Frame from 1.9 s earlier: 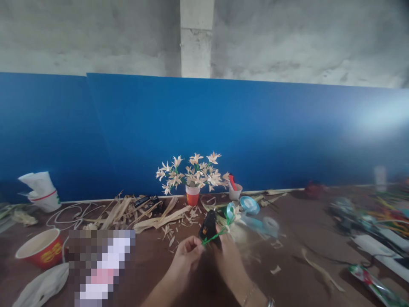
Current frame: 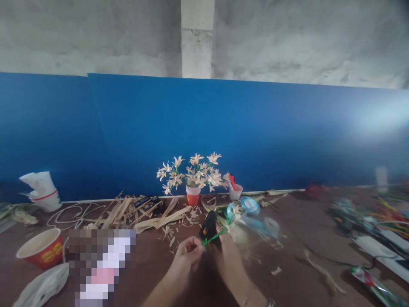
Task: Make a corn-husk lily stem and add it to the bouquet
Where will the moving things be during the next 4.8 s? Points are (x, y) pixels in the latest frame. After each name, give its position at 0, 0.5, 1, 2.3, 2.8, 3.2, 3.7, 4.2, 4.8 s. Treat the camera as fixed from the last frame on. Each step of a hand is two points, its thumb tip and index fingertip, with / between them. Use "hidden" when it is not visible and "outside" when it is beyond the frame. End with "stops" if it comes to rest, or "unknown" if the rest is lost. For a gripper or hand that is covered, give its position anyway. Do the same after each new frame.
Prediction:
corn-husk lily stem wrapped in green: (223, 230) (224, 231) (207, 212) (207, 214) (208, 214) (207, 214) (211, 223) (221, 235) (217, 223)
black hot glue gun: (210, 226) (210, 226) (218, 234) hidden hidden hidden (205, 224) stops
left hand: (205, 246)/(200, 250) (206, 247)/(200, 251) (193, 232)/(189, 236) (194, 234)/(191, 238) (194, 235)/(191, 238) (193, 234)/(190, 237) (191, 242)/(188, 243) (201, 245)/(195, 247) (194, 240)/(189, 245)
right hand: (214, 243)/(212, 226) (215, 243)/(212, 230) (215, 240)/(215, 236) unknown

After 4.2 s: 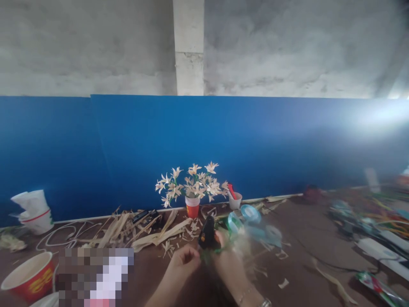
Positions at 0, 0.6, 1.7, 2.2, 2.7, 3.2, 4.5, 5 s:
corn-husk lily stem wrapped in green: (224, 247) (219, 235) (230, 258) (223, 240) (223, 240) stops
left hand: (204, 260)/(198, 262) (197, 255)/(191, 261) (209, 264)/(202, 268) (203, 256)/(198, 264) stops
right hand: (214, 249)/(214, 233) (210, 250)/(210, 247) (212, 246)/(212, 235) (210, 248)/(207, 240) (209, 249)/(206, 244) stops

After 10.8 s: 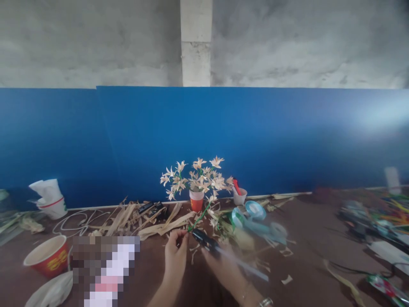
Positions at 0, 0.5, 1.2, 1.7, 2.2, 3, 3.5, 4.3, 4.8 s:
corn-husk lily stem wrapped in green: (206, 213) (206, 214) (206, 214) (205, 213) (205, 213) (227, 240) (222, 232) (230, 244) (232, 249)
black hot glue gun: (206, 241) (207, 241) (204, 244) (203, 243) (205, 243) (211, 231) stops
left hand: (190, 233)/(188, 235) (190, 235)/(188, 235) (189, 234)/(188, 235) (188, 235)/(188, 235) (188, 235)/(186, 235) (204, 253)/(199, 256) (204, 247)/(199, 254) (206, 251)/(201, 256) (207, 252)/(202, 257)
right hand: (205, 250)/(202, 253) (206, 250)/(203, 250) (204, 253)/(200, 253) (203, 253)/(201, 251) (208, 253)/(202, 239) (217, 242)/(214, 231) (215, 247)/(213, 240) (218, 246)/(215, 235) unknown

